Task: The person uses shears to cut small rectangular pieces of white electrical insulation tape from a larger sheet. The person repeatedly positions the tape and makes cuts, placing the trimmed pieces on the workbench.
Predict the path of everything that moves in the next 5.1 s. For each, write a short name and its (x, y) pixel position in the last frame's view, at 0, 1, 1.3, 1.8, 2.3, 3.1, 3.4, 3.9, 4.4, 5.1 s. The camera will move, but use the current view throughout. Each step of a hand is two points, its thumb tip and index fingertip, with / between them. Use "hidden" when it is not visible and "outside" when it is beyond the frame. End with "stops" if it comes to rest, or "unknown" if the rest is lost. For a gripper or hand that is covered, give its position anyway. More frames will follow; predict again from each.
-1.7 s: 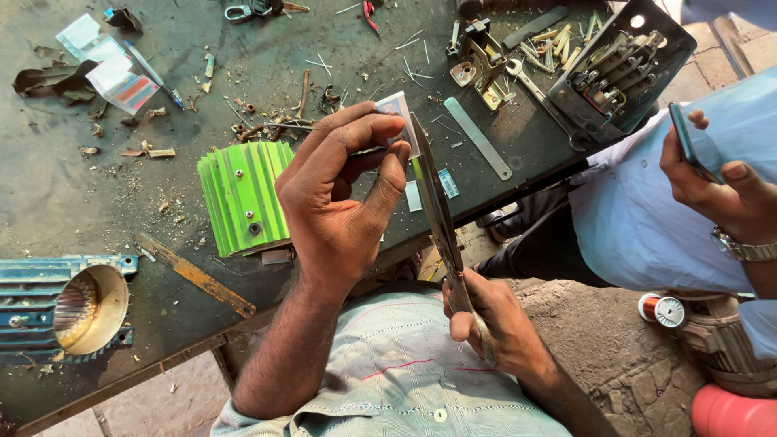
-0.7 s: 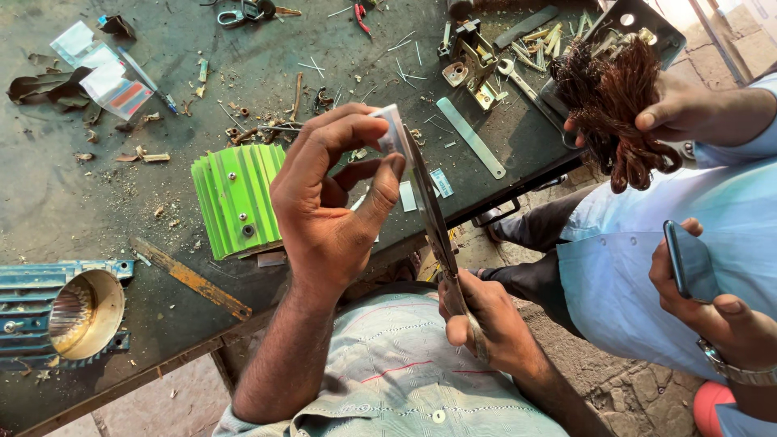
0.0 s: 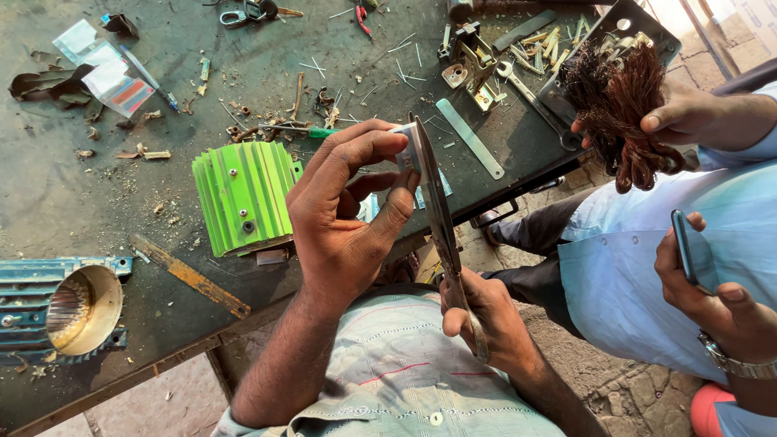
large metal shears: (446, 243) (446, 237) (445, 233) (443, 243) (448, 261) (438, 242) (440, 237) (463, 224) (501, 214) (500, 218)
small white insulation piece with blue print: (408, 149) (414, 163) (411, 160) (415, 170) (369, 140) (412, 180) (418, 186) (394, 177) hidden hidden
left hand: (410, 184)/(398, 147) (414, 198)/(408, 153) (414, 191)/(404, 153) (416, 197)/(405, 159) (368, 158)/(357, 135) (411, 202)/(404, 166) (418, 209)/(412, 172) (392, 189)/(386, 168) (364, 204)/(358, 184) (407, 211)/(390, 181)
right hand: (450, 329)/(451, 304) (445, 321)/(451, 303) (444, 315)/(446, 301) (462, 332)/(444, 300) (491, 338)/(448, 317) (463, 335)/(437, 305) (441, 316)/(438, 299) (462, 276)/(451, 283) (504, 295)/(474, 277) (502, 289)/(478, 280)

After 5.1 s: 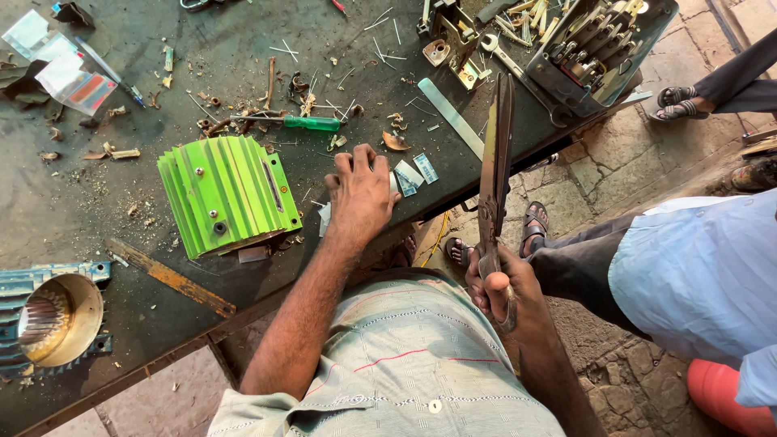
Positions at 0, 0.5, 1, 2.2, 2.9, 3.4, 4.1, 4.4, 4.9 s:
large metal shears: (492, 204) (483, 218) (449, 237) (445, 235) (445, 236) (446, 234) (448, 228) stops
small plain white insulation piece: (393, 182) (400, 165) (397, 112) (404, 116) (401, 120) (405, 123) (420, 135) (418, 136) (426, 147)
left hand: (399, 199)/(380, 168) (400, 160)/(399, 143) (394, 131)/(387, 105) (404, 140)/(394, 112) (402, 143)/(393, 113) (406, 146)/(393, 122) (419, 162)/(411, 127) (421, 163)/(411, 130) (427, 173)/(417, 139)
right hand: (493, 278)/(471, 268) (476, 262)/(465, 273) (470, 322)/(447, 300) (446, 318)/(451, 296) (452, 318)/(451, 296) (441, 316)/(453, 297) (453, 319)/(449, 289) stops

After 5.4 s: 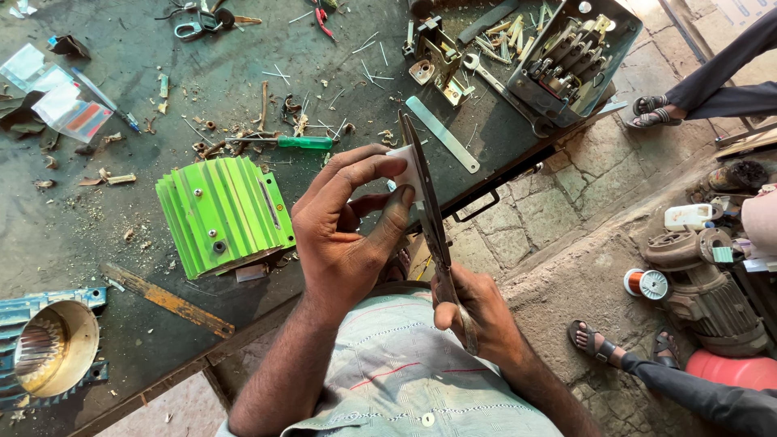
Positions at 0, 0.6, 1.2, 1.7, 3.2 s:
large metal shears: (437, 237) (451, 234) (479, 219) (483, 218) (436, 248)
small plain white insulation piece: (404, 171) (375, 176) hidden hidden hidden
narrow white insulation piece with blue print: hidden (400, 192) (400, 192) (404, 172) (390, 136)
left hand: (408, 193)/(399, 162) (374, 184)/(368, 168) (386, 188)/(391, 182) (402, 181)/(392, 173) (396, 159)/(385, 131)
right hand: (437, 318)/(441, 299) (442, 295)/(441, 291) (474, 281)/(462, 284) (485, 292)/(462, 288) (448, 333)/(439, 306)

